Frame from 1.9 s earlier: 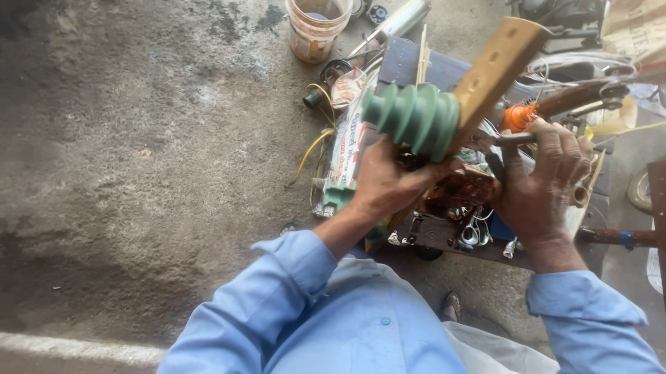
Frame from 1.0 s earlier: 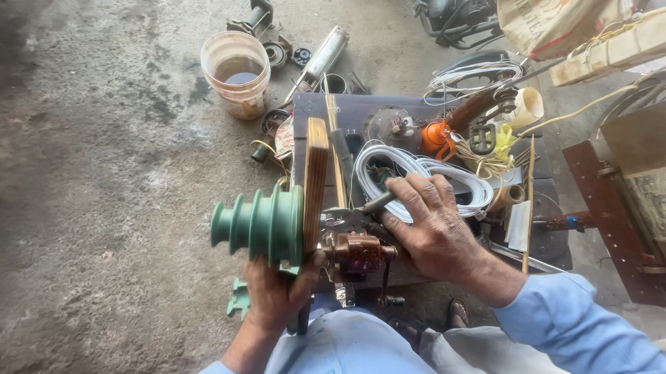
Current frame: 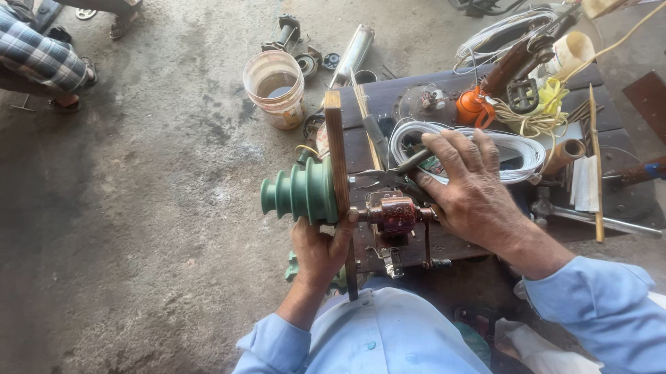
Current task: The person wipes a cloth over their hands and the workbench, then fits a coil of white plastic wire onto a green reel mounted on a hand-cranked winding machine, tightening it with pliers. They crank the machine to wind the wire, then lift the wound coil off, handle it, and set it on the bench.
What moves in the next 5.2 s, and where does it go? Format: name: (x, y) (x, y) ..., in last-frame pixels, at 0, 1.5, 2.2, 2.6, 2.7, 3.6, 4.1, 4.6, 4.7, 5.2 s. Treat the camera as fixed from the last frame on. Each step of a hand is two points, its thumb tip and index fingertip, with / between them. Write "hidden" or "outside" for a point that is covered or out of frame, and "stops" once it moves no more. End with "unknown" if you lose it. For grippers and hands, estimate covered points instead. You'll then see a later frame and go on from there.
dark-handled pliers: (395, 179) (469, 188) (418, 325) (416, 228) stops
wooden winder arm with green stepped reels: (321, 194) (332, 201) (306, 219) stops
coil of white wire: (427, 149) (427, 149) (427, 149) (427, 149) (427, 149) (427, 149) (427, 149) (439, 157) (438, 157) (433, 166)
left hand: (353, 214)/(339, 206) (355, 237)/(340, 211) (260, 270)/(262, 253) (253, 279)/(255, 263) (262, 279)/(262, 265) (326, 353)/(337, 339) (301, 297)/(305, 279) (353, 301)/(346, 286) (358, 305)/(350, 292) (367, 292)/(358, 279)
right hand: (424, 193)/(416, 173) (468, 222)/(463, 197) (401, 350)/(401, 342) (401, 277)/(411, 262) (399, 291)/(404, 276) outside (468, 264)/(475, 260) (449, 148)/(467, 124) (442, 143)/(456, 120) (439, 147)/(442, 138)

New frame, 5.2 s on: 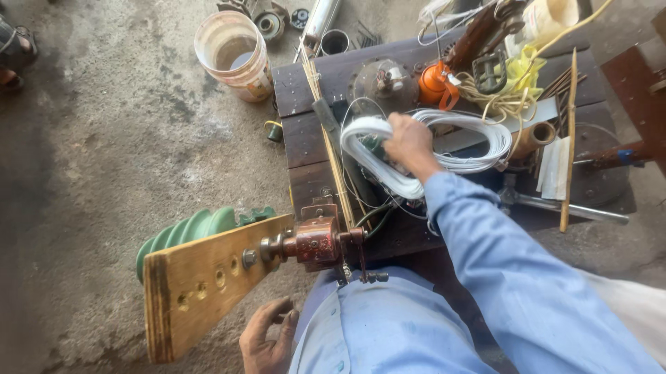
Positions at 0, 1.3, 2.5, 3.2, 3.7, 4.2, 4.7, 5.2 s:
coil of white wire: (385, 156) (501, 280) (500, 184) outside outside outside outside outside
left hand: (296, 312)/(287, 298) (502, 297)/(487, 271) (485, 204)/(478, 170) outside outside outside outside outside
right hand: (387, 137)/(391, 126) (548, 259)/(548, 237) (528, 196)/(515, 165) (509, 175)/(499, 156) (523, 198)/(517, 190) (521, 225)/(520, 218) (518, 196)/(514, 190) (556, 91)/(554, 83)

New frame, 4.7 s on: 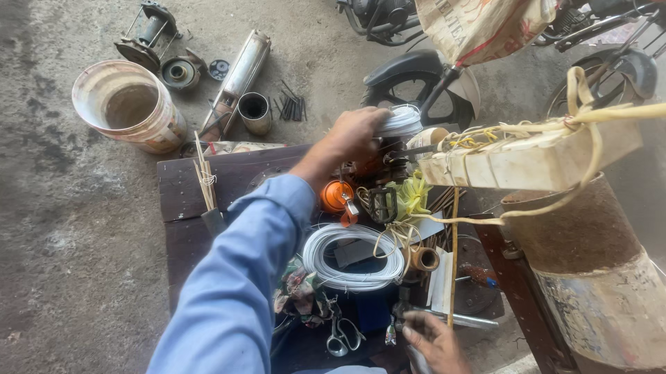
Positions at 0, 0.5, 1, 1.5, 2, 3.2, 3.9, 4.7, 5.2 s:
coil of white wire: (393, 123) (394, 92) (387, 132) (386, 140) (385, 141) hidden (374, 138) stops
coil of white wire: (354, 257) (354, 257) (354, 257) (354, 257) (354, 257) (354, 257) (357, 261) (353, 270) (355, 295)
left hand: (374, 141)/(392, 115) (384, 90)/(401, 78) (386, 156)/(408, 120) (388, 156)/(409, 124) (379, 143)/(379, 133) (307, 181)/(308, 180) (338, 233)/(335, 231) (332, 262)/(347, 251) (340, 297)/(352, 282)
right hand: (406, 331)/(404, 318) (432, 253)/(431, 240) (434, 166)/(440, 150) (402, 157)/(403, 126) (395, 145)/(395, 131) (402, 261)/(408, 260) (379, 285)/(389, 276) (389, 284)/(413, 267) (379, 311)/(386, 287)

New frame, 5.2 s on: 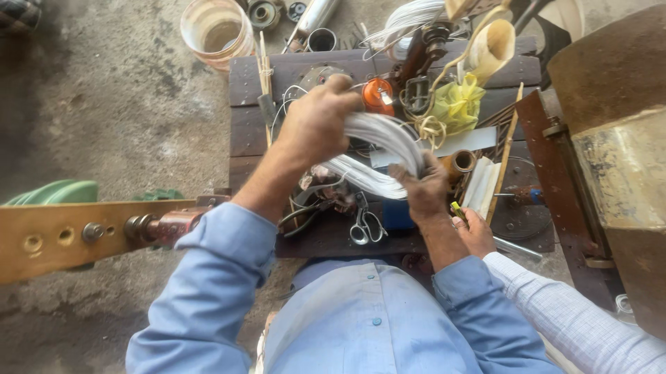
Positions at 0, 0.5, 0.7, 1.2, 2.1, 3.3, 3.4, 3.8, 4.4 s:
coil of white wire: (369, 154) (428, 156) (433, 147) (408, 118) (398, 71) (353, 47) (358, 39) (279, 102) (248, 127)
bundle of thin wooden sticks: (267, 109) (267, 109) (267, 109) (267, 109) (267, 109) (320, 131) (341, 125) (327, 115) (334, 101)
left hand: (346, 126)/(359, 113) (331, 97)/(333, 83) (340, 140)/(357, 112) (331, 94)/(325, 86) (329, 221)/(320, 204) (313, 162)/(297, 146) (322, 163)/(309, 144) (313, 164)/(288, 146) (306, 213)/(294, 203)
right hand: (390, 168)/(402, 152) (459, 160)/(476, 140) (473, 150)/(487, 136) (460, 129)/(468, 111) (432, 89)/(439, 75) (385, 71)/(389, 49) (390, 66)/(394, 46) (302, 88)/(300, 75) (228, 103)/(216, 106)

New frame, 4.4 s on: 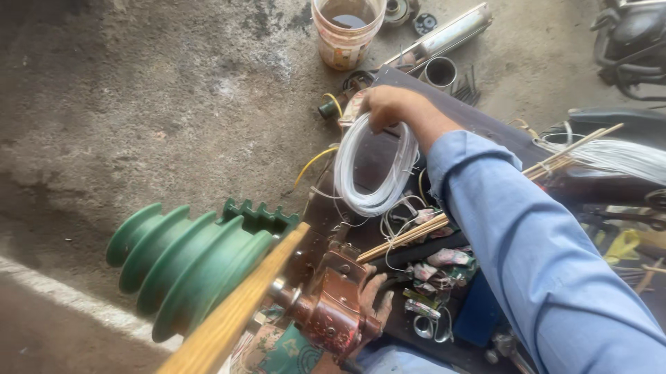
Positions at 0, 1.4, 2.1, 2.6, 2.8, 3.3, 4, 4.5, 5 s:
wooden winder arm with green stepped reels: (213, 286) (213, 286) (213, 286) (213, 286) (213, 286) (222, 251) (227, 253) (193, 267) outside
coil of white wire: (375, 164) (369, 163) (379, 161) (390, 158) stops
left hand: (388, 288)/(379, 270) (375, 223)/(366, 196) (390, 222)/(382, 197) (406, 288)/(405, 267) (369, 338)/(365, 327) (262, 295)/(252, 281) (220, 330)/(216, 285) (178, 370)/(170, 342) outside
right hand: (375, 133)/(357, 126) (384, 156)/(418, 115) (413, 131)/(411, 113) (446, 161)/(461, 139) (436, 270)/(438, 250) (461, 358)/(453, 324) (414, 370)/(415, 342) outside outside

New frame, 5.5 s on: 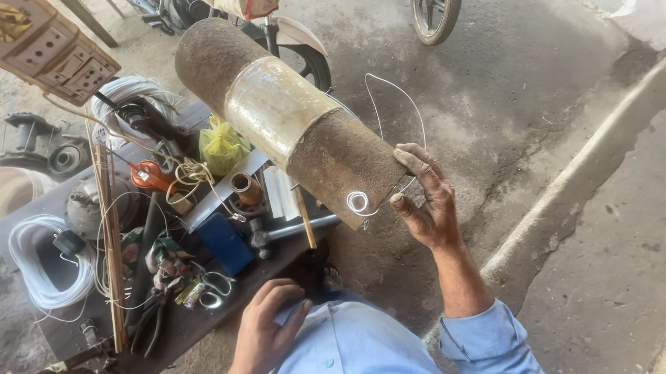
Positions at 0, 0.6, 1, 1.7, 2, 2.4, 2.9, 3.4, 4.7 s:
large rusty cylindrical drum: (283, 114) (295, 109) stops
short brown pipe piece: (247, 191) (247, 191) (247, 191) (247, 191) (247, 191) (250, 185) (247, 187) (211, 191) (212, 177)
left hand: (306, 306)/(299, 295) (270, 298)/(266, 287) (289, 295)/(288, 287) (346, 326)/(340, 326) (299, 295)/(291, 293) (265, 192)/(230, 180) (251, 183)/(225, 177) (219, 177)/(186, 183) outside
right hand: (397, 203)/(398, 158) (419, 230)/(420, 205) (426, 219)/(430, 213) (419, 281)/(415, 272) (410, 272)/(407, 257) (405, 270)/(401, 256) (426, 298)/(423, 288) (426, 286)/(421, 277) (422, 261)/(421, 255)

